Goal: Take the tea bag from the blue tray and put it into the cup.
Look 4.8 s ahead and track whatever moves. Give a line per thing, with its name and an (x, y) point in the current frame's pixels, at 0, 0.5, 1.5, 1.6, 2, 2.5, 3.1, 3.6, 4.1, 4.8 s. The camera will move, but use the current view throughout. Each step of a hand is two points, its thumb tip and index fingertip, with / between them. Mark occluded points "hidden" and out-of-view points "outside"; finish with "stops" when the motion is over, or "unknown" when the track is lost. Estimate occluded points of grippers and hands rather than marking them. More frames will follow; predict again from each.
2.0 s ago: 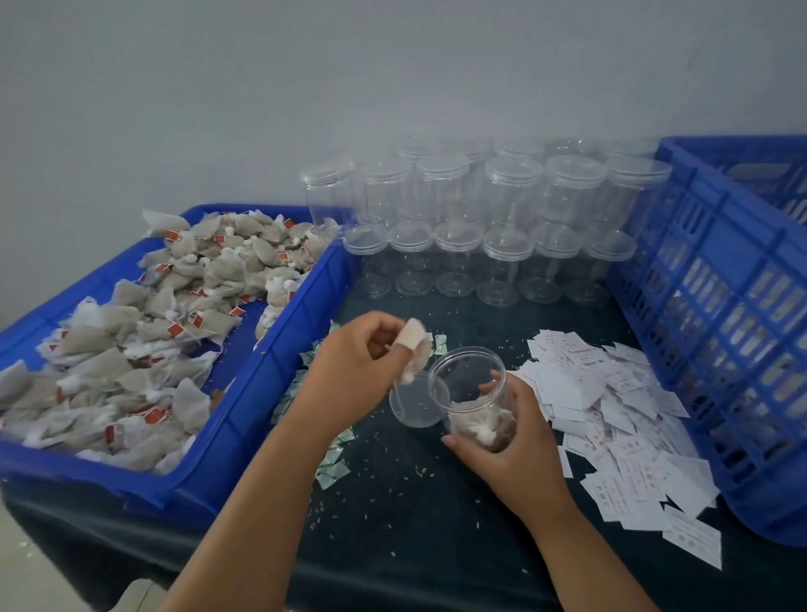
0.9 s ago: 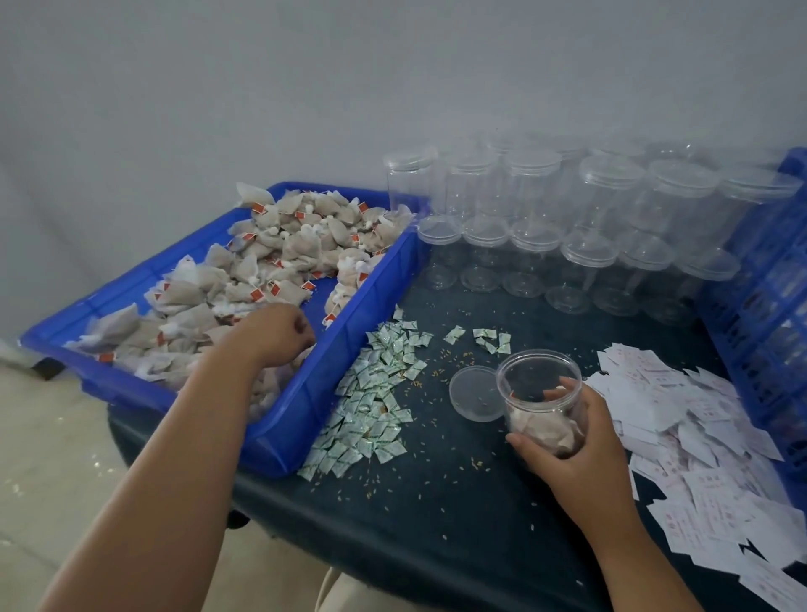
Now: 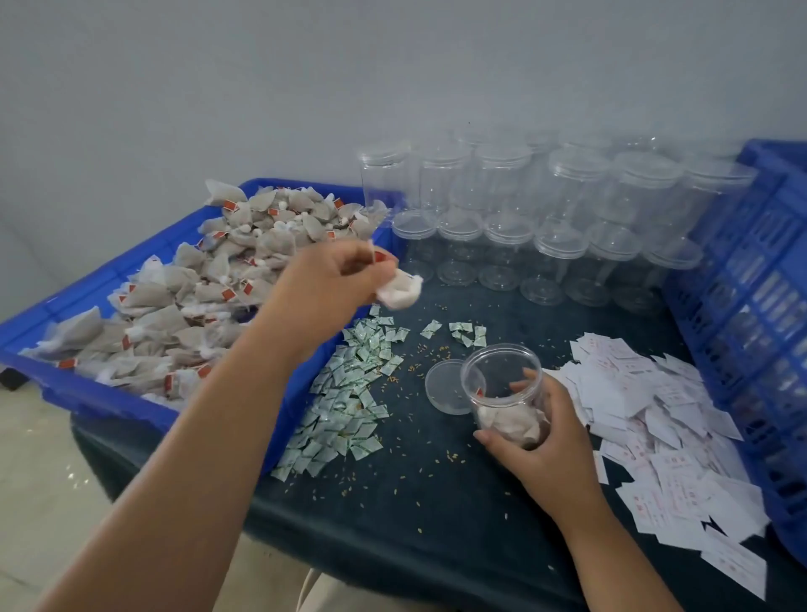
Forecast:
clear plastic jar: (508, 397) (509, 399) (513, 396) (513, 396) (515, 399) (522, 394) (517, 396) (516, 404) (519, 393) (542, 384)
clear round plastic lid: (451, 386) (451, 386) (451, 386) (451, 386) (451, 386) (458, 389) (468, 343) (528, 371) (469, 380) (473, 378)
white tea bag: (397, 288) (509, 386) (511, 382) (512, 381) hidden hidden hidden hidden hidden hidden
white tea bag: hidden hidden (293, 270) (313, 269) (506, 359) (521, 390) (516, 390) (516, 389) (517, 387) (542, 376)
left hand: (389, 266)/(395, 266) (381, 252)/(389, 265) (311, 279)/(295, 265) (325, 261)/(313, 252) (521, 343)/(499, 332) (464, 355)/(450, 346) (484, 338)/(471, 324) (550, 402)/(541, 347) (471, 381)/(473, 368) (466, 341)/(456, 345)
right hand: (477, 440)/(514, 375) (479, 441)/(515, 376) (477, 436)/(516, 377) (482, 435)/(516, 374) (482, 432)/(518, 371) (487, 429)/(528, 369) (484, 425)/(524, 368) (475, 431)/(514, 374) (485, 426)/(530, 370) (505, 406)/(550, 365)

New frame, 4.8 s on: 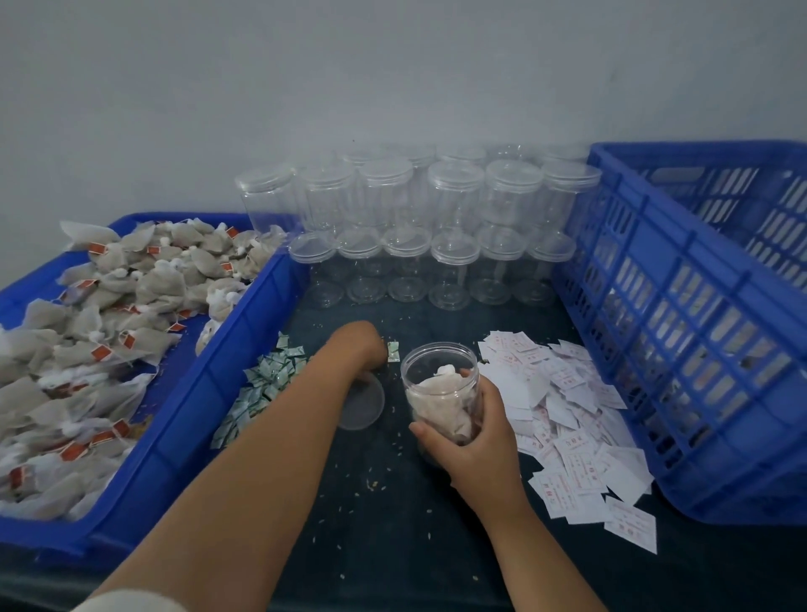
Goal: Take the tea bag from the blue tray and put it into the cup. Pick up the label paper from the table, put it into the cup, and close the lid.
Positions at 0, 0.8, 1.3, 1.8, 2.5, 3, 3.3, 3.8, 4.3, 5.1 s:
clear plastic jar: (444, 395) (446, 406) (461, 397) (475, 395) (462, 403) (456, 402) (448, 401) (447, 401) (445, 400) (430, 458)
clear round plastic lid: (358, 401) (358, 401) (358, 401) (358, 401) (358, 401) (358, 401) (349, 408) (387, 395) (382, 357) (437, 406)
white tea bag: (443, 387) (446, 406) (461, 395) (474, 395) (458, 406) (458, 399) (450, 399) (448, 400) (443, 398) hidden
small green sachet: hidden (446, 374) (452, 367) (467, 366) (452, 377) (447, 376) (438, 376) (437, 376) (435, 376) hidden
white printed paper label: hidden hidden hidden hidden (465, 361) (425, 380) (416, 381) (415, 379) (411, 377) hidden
left hand: (378, 359)/(369, 365) (460, 382)/(448, 369) (452, 380)/(451, 387) (449, 395)/(453, 387) (469, 343)/(467, 332) (393, 310)/(413, 309) (368, 441)/(335, 385) (395, 398)/(358, 367) (402, 355)/(397, 333) (472, 419)/(477, 397)
right hand: (410, 425)/(451, 374) (411, 436)/(459, 372) (421, 430)/(479, 365) (435, 424)/(495, 365) (432, 425)/(482, 361) (428, 425)/(475, 364) (417, 433)/(463, 369) (421, 432)/(461, 371) (414, 434)/(456, 373) (410, 453)/(423, 397)

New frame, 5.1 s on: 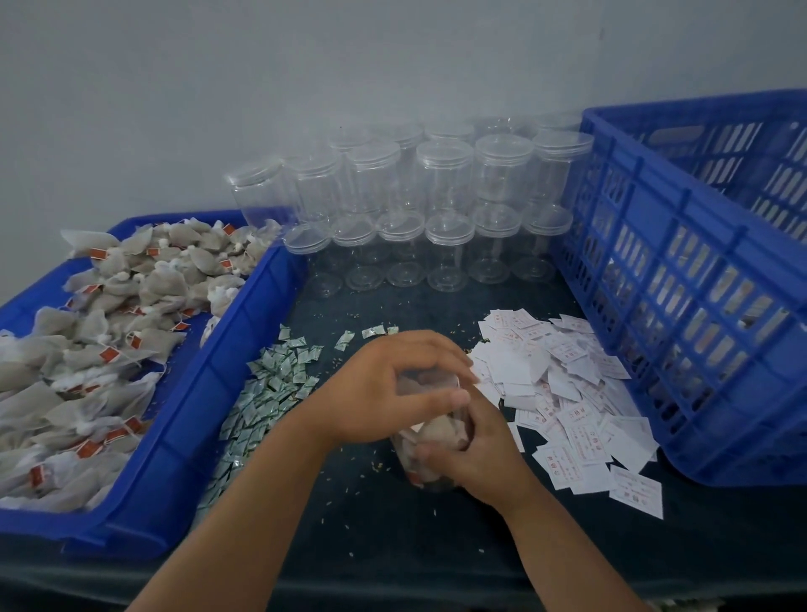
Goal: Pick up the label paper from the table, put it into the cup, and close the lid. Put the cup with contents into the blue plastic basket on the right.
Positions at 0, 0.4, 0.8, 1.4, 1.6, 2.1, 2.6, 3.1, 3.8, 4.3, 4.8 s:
clear plastic jar: (430, 435) (435, 434) (431, 398) (411, 406) (396, 388) (531, 306) outside outside hidden hidden hidden
clear round plastic lid: (429, 382) (433, 378) (422, 364) (408, 360) (394, 354) (593, 260) outside outside hidden hidden hidden
left hand: (466, 393)/(472, 372) (474, 405)/(459, 328) (473, 398)/(424, 313) (424, 383)/(403, 330) (415, 374)/(384, 319) (442, 283)/(464, 286) (605, 342)/(597, 345) (604, 358)/(595, 368) (606, 360)/(594, 374) (606, 350)/(602, 363) (435, 312)/(439, 346)
right hand: (410, 432)/(421, 377) (412, 441)/(420, 387) (399, 432)/(423, 370) (454, 387)/(432, 360) (480, 320)/(453, 313) (535, 329)/(552, 215) outside outside outside (783, 224)/(799, 198) (504, 331)/(501, 349)

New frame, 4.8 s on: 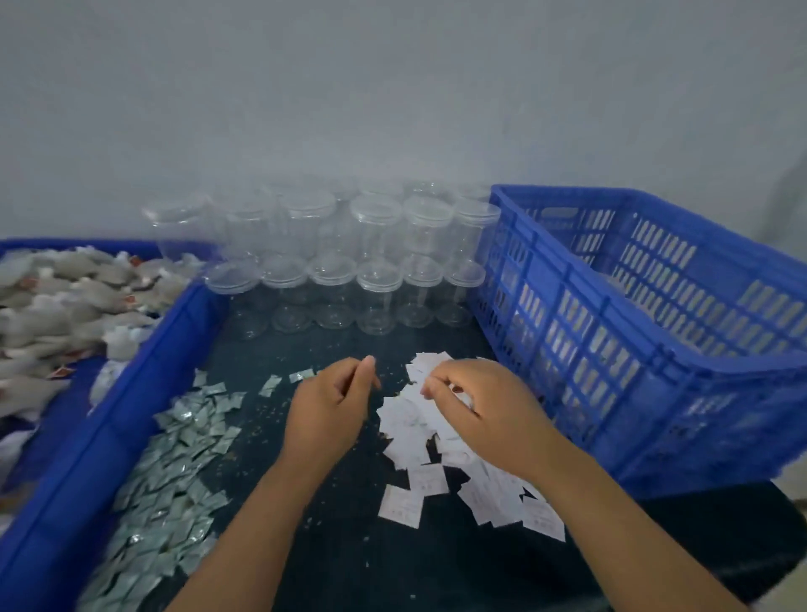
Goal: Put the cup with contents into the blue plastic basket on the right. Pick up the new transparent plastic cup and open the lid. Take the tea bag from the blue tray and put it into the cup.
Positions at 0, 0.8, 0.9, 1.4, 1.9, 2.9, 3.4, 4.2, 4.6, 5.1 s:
clear plastic jar: (378, 237) (378, 237) (366, 240) (344, 447) (359, 451) (373, 425) (369, 431) (356, 431) (354, 430) (340, 441)
clear round plastic lid: (377, 209) (377, 209) (360, 210) (339, 406) (350, 422) (305, 464) (298, 466) stops
bunch of white tea bags: hidden hidden hidden hidden hidden hidden hidden (107, 385) (74, 395) (258, 345)
left hand: (366, 360)/(369, 392) (314, 398)/(302, 431) (315, 397)/(301, 430) (297, 401)/(292, 362) (387, 453)/(390, 396) (288, 437)/(293, 425) (149, 333)/(162, 346) (120, 377)/(113, 373) (96, 376)/(50, 391) (272, 325)/(252, 325)
right hand: (431, 378)/(428, 395) (346, 238)/(355, 204) (341, 242)/(352, 189) (316, 469)/(354, 358) (314, 483)/(340, 413) (325, 471)/(386, 394) (321, 486)/(379, 396) (306, 499)/(355, 403) (308, 493)/(357, 406) (302, 503)/(346, 410)

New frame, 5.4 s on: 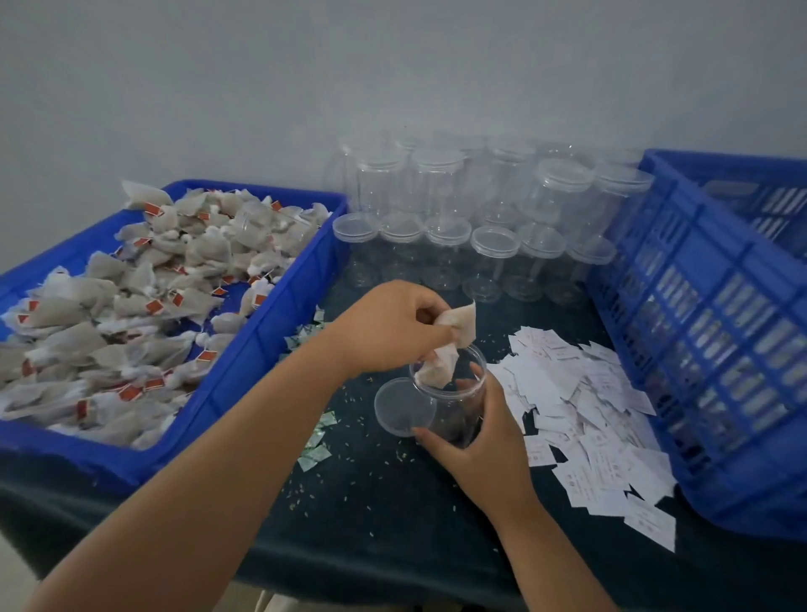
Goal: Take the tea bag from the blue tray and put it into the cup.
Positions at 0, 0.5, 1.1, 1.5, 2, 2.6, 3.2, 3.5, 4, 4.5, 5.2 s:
bunch of white tea bags: (448, 344) (450, 399) (442, 415) (444, 415) (444, 416) hidden hidden hidden hidden hidden hidden
bunch of white tea bags: hidden hidden (227, 333) (246, 286) (425, 316) (446, 399) (442, 403) (441, 403) (441, 404) hidden hidden
white tea bag: hidden hidden hidden hidden hidden hidden hidden (200, 367) (347, 272) (453, 390) (451, 390)
left hand: (453, 332)/(455, 329) (448, 368)/(450, 352) (215, 359)/(224, 344) (237, 278)/(225, 303) (420, 283)/(404, 302) (454, 365)/(444, 358) (202, 373)/(214, 370) (210, 349)/(195, 359) (353, 260)/(355, 251) (386, 295)/(396, 289) (351, 357)/(346, 339)

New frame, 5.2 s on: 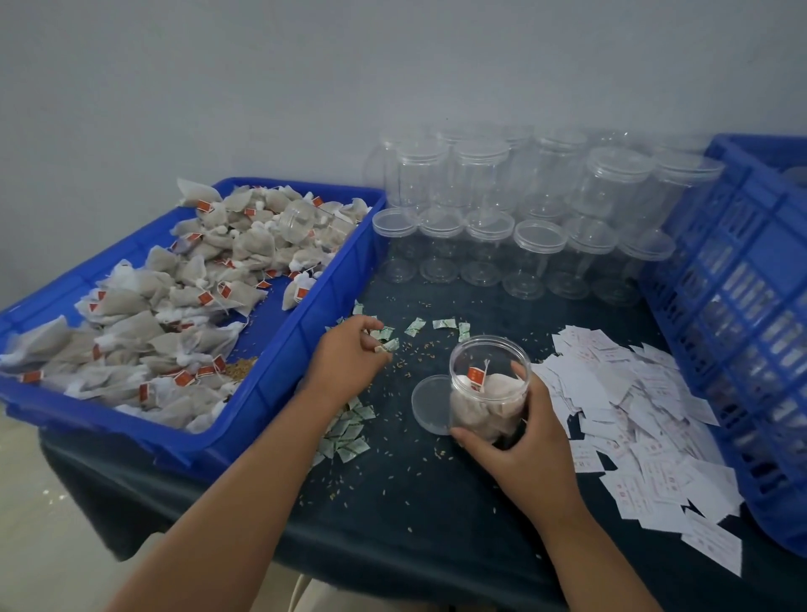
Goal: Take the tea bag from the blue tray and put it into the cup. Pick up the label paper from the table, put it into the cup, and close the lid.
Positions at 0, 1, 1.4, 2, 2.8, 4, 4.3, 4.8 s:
clear plastic jar: (488, 391) (556, 378) (615, 376) (622, 376) (561, 379) (511, 396) (521, 403) (506, 427)
clear round plastic lid: (439, 404) (439, 404) (439, 404) (439, 404) (439, 404) (514, 340) (527, 366) (520, 365)
white tea bag: (494, 390) (570, 374) (629, 384) (635, 384) (572, 372) hidden hidden hidden
white printed paper label: hidden hidden (530, 410) (529, 403) (570, 341) hidden hidden hidden
left hand: (390, 352)/(385, 334) (472, 328)/(474, 337) (537, 404)/(513, 376) (540, 408)/(532, 397) (567, 326)/(578, 324) (539, 358)/(542, 320) (567, 407)/(553, 342) (541, 373)/(547, 378)
right hand: (451, 441)/(505, 364) (505, 405)/(583, 355) (562, 384)/(645, 366) (566, 381)/(659, 369) (517, 393)/(582, 362) (481, 425)/(530, 354) (482, 423)/(532, 357) (487, 431)/(506, 374)

